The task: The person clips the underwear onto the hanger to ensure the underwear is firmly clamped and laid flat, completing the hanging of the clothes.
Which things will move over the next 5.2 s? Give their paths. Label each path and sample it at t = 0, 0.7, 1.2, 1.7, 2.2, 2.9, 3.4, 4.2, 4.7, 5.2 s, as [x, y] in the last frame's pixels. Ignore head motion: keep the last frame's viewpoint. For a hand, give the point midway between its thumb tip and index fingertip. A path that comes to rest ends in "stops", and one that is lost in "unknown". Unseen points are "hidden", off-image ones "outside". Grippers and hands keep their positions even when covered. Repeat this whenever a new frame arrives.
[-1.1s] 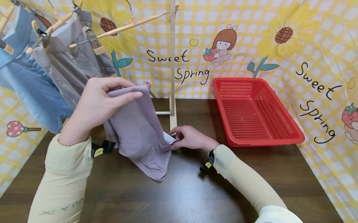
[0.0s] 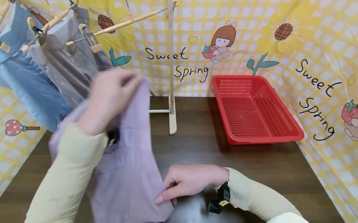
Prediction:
purple boxer briefs: [123, 155] [167, 166] [164, 166] [173, 175] [172, 169] [174, 160] [168, 166] stops
left hand: [138, 80] [187, 111] [156, 127] [153, 143] [149, 122] [156, 161] unknown
right hand: [163, 202] [193, 206] [184, 139] [184, 136] [190, 124] [179, 148] [186, 182] [193, 151] [190, 150] [191, 142]

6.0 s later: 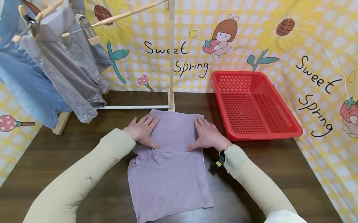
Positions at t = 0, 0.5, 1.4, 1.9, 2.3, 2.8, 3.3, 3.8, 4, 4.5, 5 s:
left hand: [155, 132] [145, 132] [150, 156] [148, 161] [147, 161] [157, 183] [155, 144] [148, 132] [149, 134] [142, 152] [147, 147]
right hand: [184, 133] [180, 132] [189, 148] [188, 147] [192, 146] [186, 157] [173, 180] [162, 198] [164, 186] [180, 161] [176, 135]

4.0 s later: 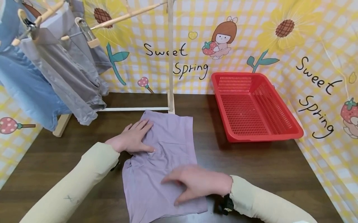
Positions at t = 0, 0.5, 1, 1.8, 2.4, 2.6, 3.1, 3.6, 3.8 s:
left hand: [149, 135] [141, 154] [147, 148] [161, 136] [156, 114] [152, 103] [143, 58] outside outside
right hand: [164, 188] [180, 163] [176, 137] [169, 59] [165, 22] stops

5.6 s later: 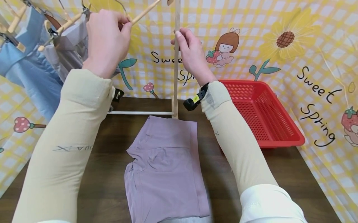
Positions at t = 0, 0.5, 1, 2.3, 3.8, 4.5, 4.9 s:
wooden clip hanger: hidden [131, 46] [130, 85] [144, 101] [182, 123] [186, 131] [180, 135]

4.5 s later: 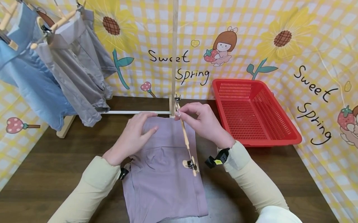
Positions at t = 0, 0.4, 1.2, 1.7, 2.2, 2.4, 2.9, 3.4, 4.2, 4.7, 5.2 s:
purple boxer briefs: [164, 168] [164, 168] [164, 168] [164, 168] [163, 167] [160, 166] [157, 165] stops
wooden clip hanger: [184, 131] [178, 135] [185, 127] [186, 125] [193, 126] [192, 131] [193, 144] [194, 148] [195, 153] stops
left hand: [153, 121] [155, 144] [153, 150] [153, 150] [152, 149] [149, 148] [146, 148] [146, 148] unknown
right hand: [171, 116] [171, 121] [179, 121] [184, 117] [194, 116] [194, 122] [197, 136] [198, 140] [202, 148] [208, 155] [202, 147]

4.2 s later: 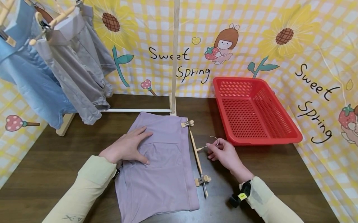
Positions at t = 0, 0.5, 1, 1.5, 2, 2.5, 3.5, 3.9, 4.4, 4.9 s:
right hand: [202, 146] [209, 153] [202, 146] [190, 127] [187, 124] [188, 121] [188, 118] [187, 116] [184, 116] [183, 117]

